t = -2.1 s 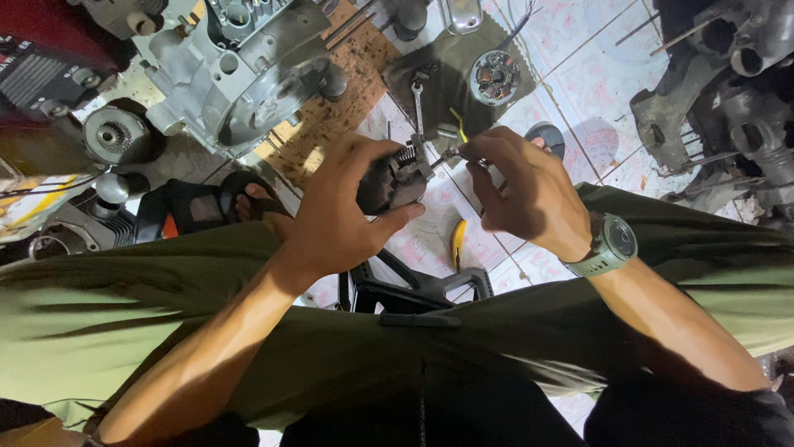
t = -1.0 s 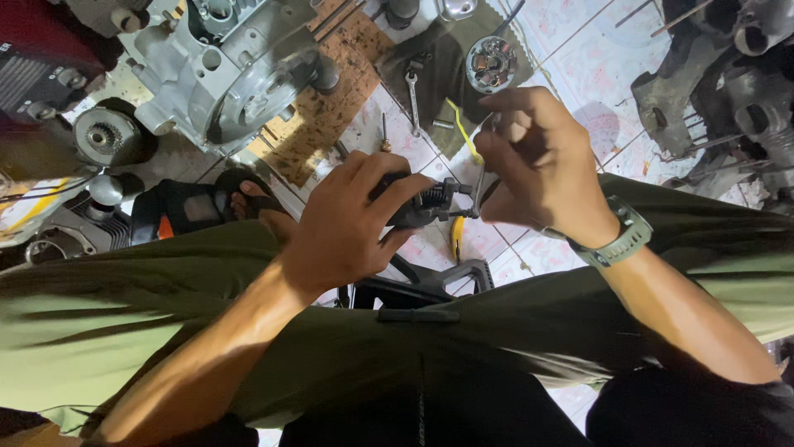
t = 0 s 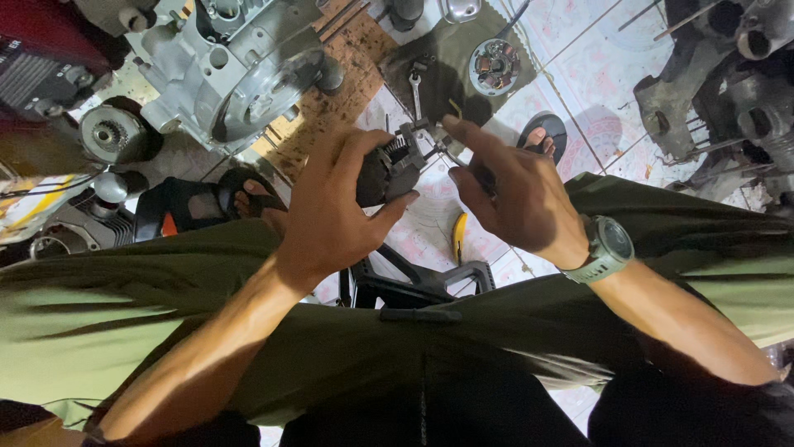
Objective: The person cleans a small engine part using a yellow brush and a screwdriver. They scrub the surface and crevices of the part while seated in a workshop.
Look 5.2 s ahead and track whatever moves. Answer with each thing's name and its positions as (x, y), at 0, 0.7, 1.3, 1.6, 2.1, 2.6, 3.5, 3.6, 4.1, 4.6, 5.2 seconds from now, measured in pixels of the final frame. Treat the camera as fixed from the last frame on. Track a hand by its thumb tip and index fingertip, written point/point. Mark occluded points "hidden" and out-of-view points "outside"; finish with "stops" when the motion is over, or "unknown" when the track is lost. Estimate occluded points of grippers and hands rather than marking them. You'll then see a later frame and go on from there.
dark metal engine part with spring: (388, 169) (389, 172) (417, 196) (415, 193) (380, 164) (394, 174) (393, 173) (394, 175) (419, 196) (393, 172) (388, 168)
silver combination wrench: (469, 171) (472, 166) (489, 152) (480, 152) (468, 168) (495, 177) (492, 178) (493, 178) (495, 147) (476, 163) (493, 173)
left hand: (416, 196)/(387, 138) (411, 196)/(385, 146) (418, 216)/(424, 175) (425, 217)/(423, 170) (398, 185)/(379, 136) (414, 197)/(393, 147) (411, 196)/(392, 146) (413, 195)/(394, 148) (422, 216)/(428, 175) (415, 194)/(395, 142) (407, 188)/(388, 140)
right hand: (459, 168)/(453, 124) (479, 166)/(454, 135) (483, 156)/(498, 89) (483, 144)/(466, 140) (463, 173)/(469, 169) (472, 172)/(477, 156) (471, 176)/(473, 161) (473, 177)/(475, 163) (480, 166)/(517, 86) (465, 171)/(461, 158) (479, 170)/(485, 164)

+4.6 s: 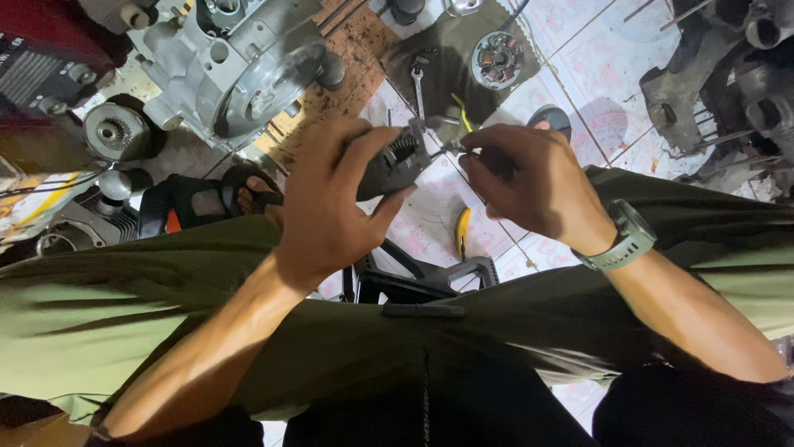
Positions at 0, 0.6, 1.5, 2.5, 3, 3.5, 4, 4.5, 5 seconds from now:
dark metal engine part with spring: (393, 164) (389, 159) (406, 176) (417, 185) (401, 167) (387, 156) (429, 194) (397, 164) (389, 164)
silver combination wrench: (478, 154) (495, 163) (476, 149) (499, 146) (477, 143) (478, 166) (497, 141) (475, 138) (473, 172)
left hand: (416, 186)/(395, 133) (408, 180)/(389, 131) (429, 199)/(407, 144) (422, 203)/(426, 160) (427, 186)/(399, 137) (402, 170)/(389, 128) (436, 212)/(441, 172) (424, 184)/(394, 133) (403, 188)/(392, 138)
right hand: (466, 162)/(462, 150) (480, 160)/(486, 154) (489, 140)/(463, 134) (491, 145)/(500, 140) (486, 142)/(469, 130) (472, 165)/(482, 163) (490, 135)/(494, 131) (486, 122)/(485, 134) (476, 175)/(481, 163)

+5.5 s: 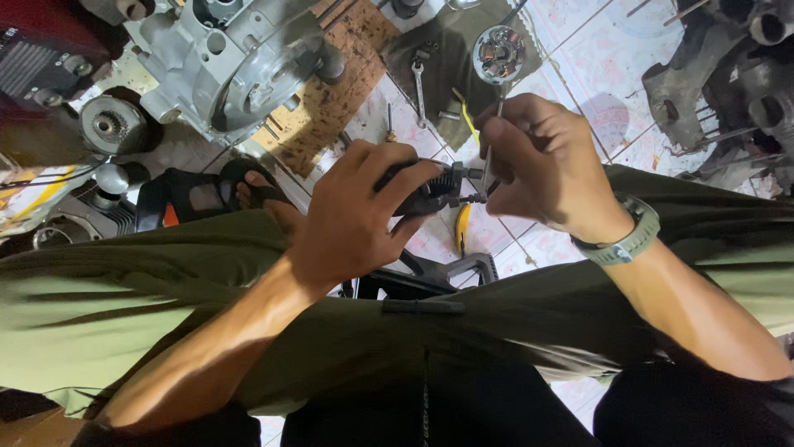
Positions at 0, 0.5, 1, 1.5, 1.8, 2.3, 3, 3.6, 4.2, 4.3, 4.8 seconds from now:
dark metal engine part with spring: (423, 189) (399, 168) (413, 187) (426, 196) (396, 170) (418, 194) (408, 177) (413, 192) (417, 195) (416, 196) (389, 168)
silver combination wrench: (490, 149) (486, 131) (495, 163) (487, 144) (477, 133) (496, 164) (488, 135) (471, 152) (471, 145) (471, 146) (464, 137)
left hand: (431, 209)/(434, 167) (433, 196)/(391, 139) (421, 216)/(418, 163) (435, 218)/(433, 174) (431, 199)/(386, 142) (419, 221)/(422, 171) (442, 210)/(398, 152) (423, 224)/(413, 170) (423, 228)/(425, 175) (422, 225)/(423, 174) (420, 198)/(385, 139)
right hand: (487, 123)/(483, 144) (503, 122)/(518, 163) (490, 155)/(512, 174) (481, 118)/(493, 144) (497, 112)/(511, 149) (467, 159)/(485, 169) (504, 123)/(511, 168) (463, 156)/(470, 146) (461, 140)/(462, 128) (464, 137)/(465, 133) (484, 147)/(468, 132)

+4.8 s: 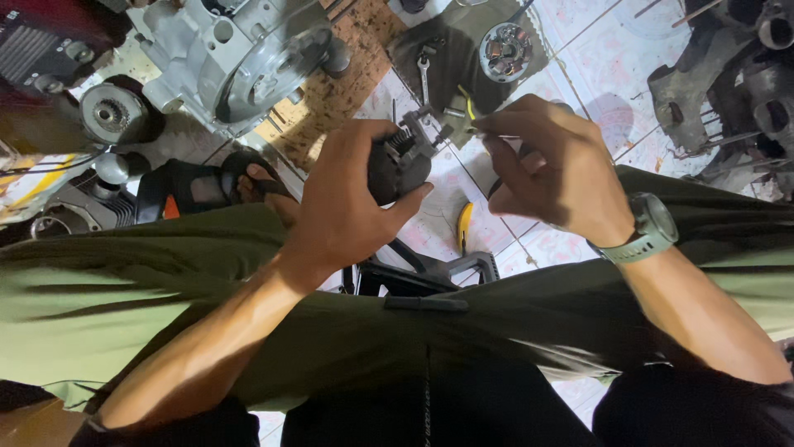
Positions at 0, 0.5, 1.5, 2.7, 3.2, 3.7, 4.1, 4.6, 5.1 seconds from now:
silver combination wrench: (478, 133) (482, 144) (493, 148) (499, 182) (485, 183) (493, 179) (511, 127) (505, 190) (479, 182)
left hand: (430, 194)/(397, 133) (434, 197)/(402, 134) (434, 195)/(400, 132) (426, 193)/(403, 129) (427, 196)/(416, 143) (425, 204)/(416, 139) (431, 202)/(413, 130) (415, 175)/(405, 122) (409, 159)/(411, 137)
right hand: (498, 144)/(482, 128) (471, 152)/(467, 139) (502, 151)/(473, 125) (498, 191)/(507, 187) (484, 212)/(483, 192) (489, 195)/(479, 164) (525, 126)/(507, 143) (493, 197)/(498, 173) (476, 175)/(470, 172)

